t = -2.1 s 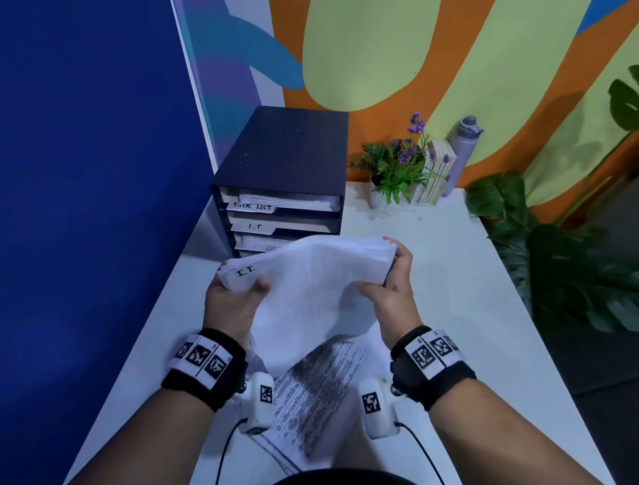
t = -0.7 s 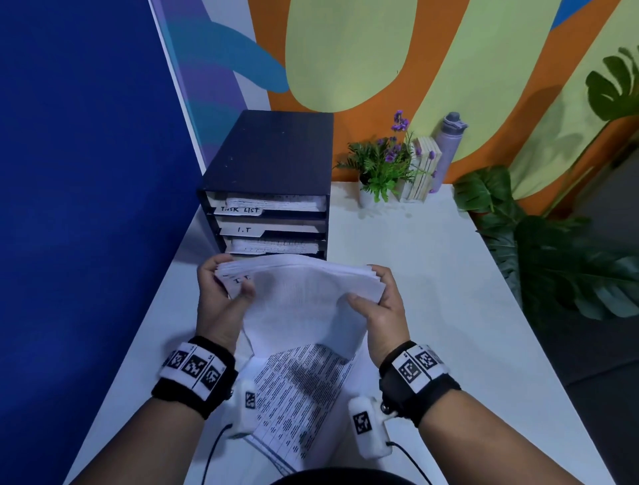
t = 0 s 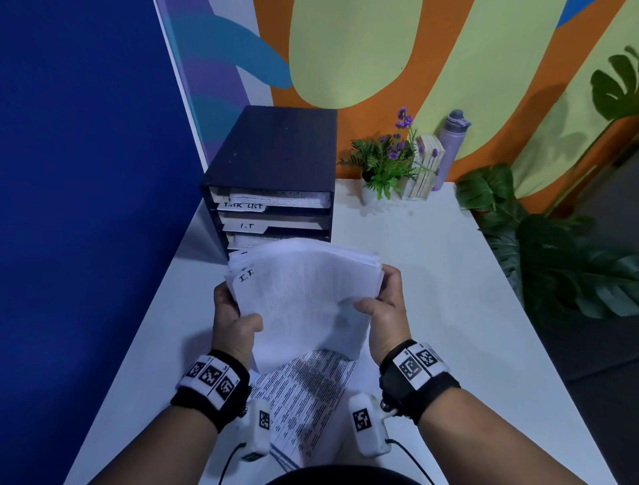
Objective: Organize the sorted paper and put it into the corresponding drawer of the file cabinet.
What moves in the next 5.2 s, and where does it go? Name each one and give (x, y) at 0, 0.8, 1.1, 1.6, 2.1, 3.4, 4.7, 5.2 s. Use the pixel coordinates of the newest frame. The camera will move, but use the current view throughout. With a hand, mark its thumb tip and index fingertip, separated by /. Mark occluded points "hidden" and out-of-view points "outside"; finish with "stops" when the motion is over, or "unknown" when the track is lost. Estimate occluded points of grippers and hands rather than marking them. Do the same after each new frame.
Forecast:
paper stack marked I.T.: (305, 300) (307, 303) (296, 305) (262, 290) (269, 238) (283, 224) stops
printed paper stack marked ADMIN: (308, 395) (308, 395) (308, 395) (308, 395) (308, 395) (332, 382) (303, 298) (302, 302)
left hand: (260, 326)/(249, 285) (275, 309)/(259, 281) (251, 308)/(248, 286) (216, 323)/(219, 308) (227, 255)/(228, 249) (297, 355)/(281, 340) (241, 248)/(242, 256) (249, 261)/(239, 254)
right hand: (354, 307)/(367, 273) (358, 278)/(360, 242) (345, 284)/(347, 274) (306, 279)/(302, 275) (306, 242)/(319, 232) (386, 356)/(406, 340) (354, 262)/(344, 238) (350, 280)/(355, 260)

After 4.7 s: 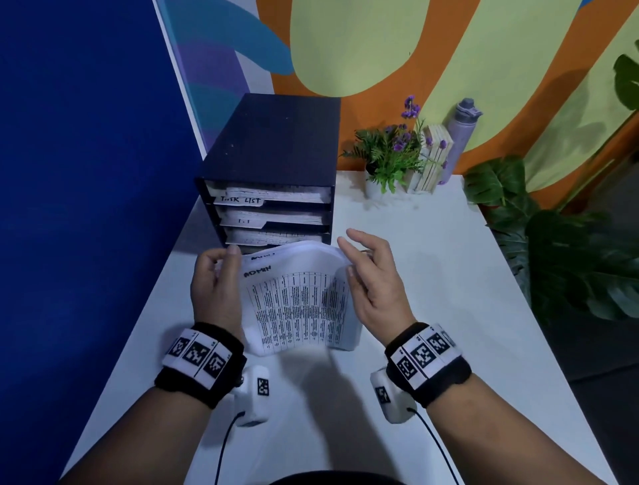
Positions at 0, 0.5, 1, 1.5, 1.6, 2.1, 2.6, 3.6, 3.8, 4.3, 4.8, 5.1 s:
printed paper stack marked ADMIN: (299, 300) (298, 303) (299, 306) (293, 297) (293, 301) (269, 331) (281, 295) (279, 269) (280, 270) (277, 267) (279, 270) (275, 281)
left hand: (233, 248)/(235, 256) (242, 261)/(231, 254) (231, 261)/(223, 243) (252, 306)/(242, 287) (247, 309)/(242, 290) (226, 343)/(229, 334) (237, 296)/(235, 288) (246, 266)/(244, 257) (245, 261)/(241, 256) (232, 261)/(232, 258) (247, 270)/(241, 267) (215, 288)/(221, 292)
right hand: (353, 263)/(343, 237) (350, 281)/(355, 261) (353, 279)/(362, 256) (339, 292)/(347, 266) (341, 288)/(342, 276) (313, 307)/(306, 303) (320, 273)/(317, 272) (314, 264)/(308, 257) (314, 262)/(316, 255) (310, 267)/(308, 267) (318, 272)/(319, 262) (325, 293)/(319, 281)

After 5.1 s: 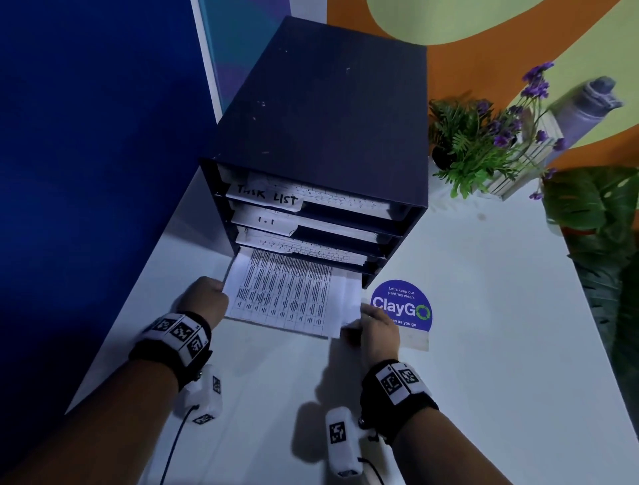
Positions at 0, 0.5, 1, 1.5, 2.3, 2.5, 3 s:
printed paper stack marked ADMIN: (292, 288) (301, 313) (301, 379) (280, 306) (278, 374) (281, 350) (296, 282)
left hand: (216, 300)/(223, 304) (246, 302)/(244, 308) (252, 343)/(233, 327) (220, 312)/(208, 285) (230, 373)/(231, 357) (227, 385)/(232, 365) (252, 272)/(250, 271)
right hand: (360, 328)/(354, 309) (343, 366)/(341, 346) (378, 414)/(356, 390) (354, 346)/(361, 323) (348, 343)/(340, 334) (347, 327)/(340, 320) (339, 307)/(345, 290)

